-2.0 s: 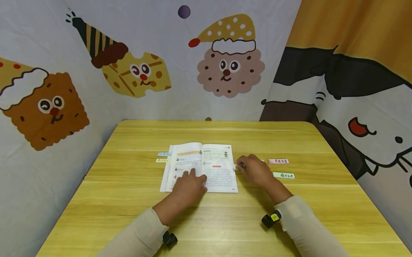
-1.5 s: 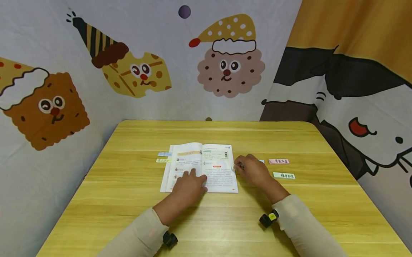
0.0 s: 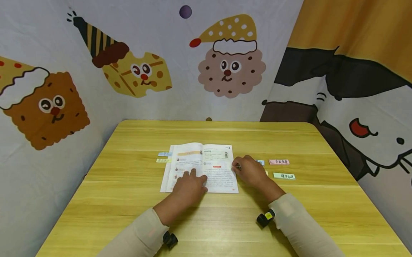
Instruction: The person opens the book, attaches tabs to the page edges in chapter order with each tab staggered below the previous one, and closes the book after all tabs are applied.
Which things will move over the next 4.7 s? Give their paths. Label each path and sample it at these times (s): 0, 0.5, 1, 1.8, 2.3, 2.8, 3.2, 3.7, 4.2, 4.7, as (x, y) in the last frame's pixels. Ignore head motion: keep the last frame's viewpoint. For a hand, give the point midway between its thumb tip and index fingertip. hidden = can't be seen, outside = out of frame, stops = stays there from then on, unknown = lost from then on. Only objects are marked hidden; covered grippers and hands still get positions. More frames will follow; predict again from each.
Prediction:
pale green index tab: (237, 167) (237, 168) (236, 168) (241, 169) (241, 169) (241, 169) (241, 169) (242, 167) (238, 153) (219, 142)
left hand: (207, 187) (207, 187) (207, 187) (208, 188) (210, 188) (212, 189) (211, 187) (209, 185) (207, 171) (205, 166)
right hand: (234, 168) (234, 167) (232, 170) (240, 188) (242, 192) (246, 193) (245, 192) (233, 190) (226, 183) (227, 182)

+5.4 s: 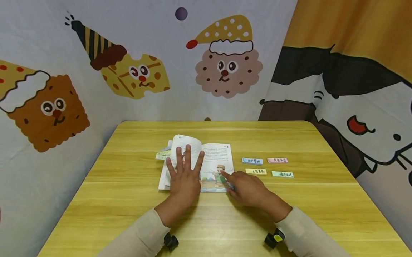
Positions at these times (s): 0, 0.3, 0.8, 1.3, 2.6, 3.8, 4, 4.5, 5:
pale green index tab: (165, 154) (163, 165) (163, 167) stops
left hand: (202, 167) (203, 175) (203, 183) (203, 184) (211, 188) (210, 186) (209, 185) (208, 179) (202, 163)
right hand: (225, 183) (225, 183) (226, 184) (227, 185) (230, 191) (224, 178) (225, 176) (227, 191) (227, 193)

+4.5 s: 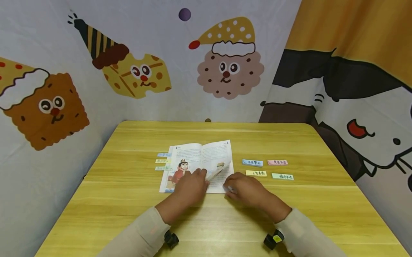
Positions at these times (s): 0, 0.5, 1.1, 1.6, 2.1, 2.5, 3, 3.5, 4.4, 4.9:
pale green index tab: (162, 168) (162, 168) (161, 159) (161, 165) stops
left hand: (208, 180) (202, 164) (198, 164) (200, 173) (201, 183) (201, 185) (207, 187) (209, 189) (209, 189) (206, 186)
right hand: (227, 192) (227, 193) (227, 194) (227, 194) (227, 193) (228, 193) (228, 192) (229, 190) (228, 178) (228, 187)

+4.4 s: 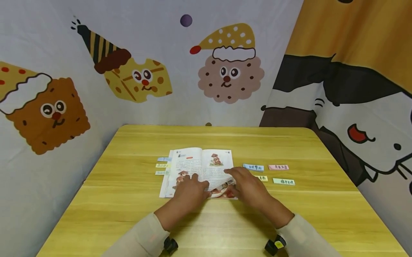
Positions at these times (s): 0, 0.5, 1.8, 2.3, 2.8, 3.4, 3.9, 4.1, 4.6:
pale green index tab: (162, 173) (162, 173) (162, 165) (162, 164) (163, 168) (162, 172) stops
left hand: (209, 194) (207, 190) (204, 169) (203, 178) (207, 184) (202, 185) (208, 186) (210, 190) (210, 194)
right hand: (228, 182) (229, 191) stops

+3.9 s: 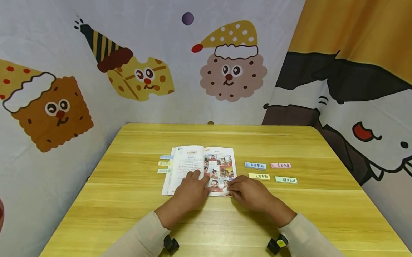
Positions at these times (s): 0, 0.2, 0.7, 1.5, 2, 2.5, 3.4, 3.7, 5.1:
left hand: (210, 184) (212, 189) (212, 193) (210, 182) (210, 176) (203, 166) (203, 170) (202, 173) (209, 188)
right hand: (230, 193) (231, 192) (232, 193) (234, 185) (232, 192) stops

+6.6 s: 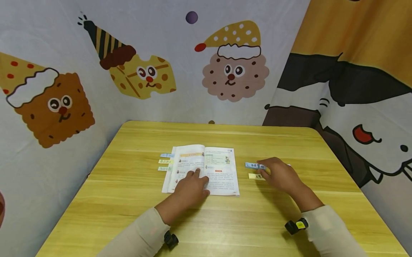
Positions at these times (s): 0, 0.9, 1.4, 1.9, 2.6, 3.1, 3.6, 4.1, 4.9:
right hand: (260, 168) (271, 164) (274, 164) (275, 164) (278, 165) stops

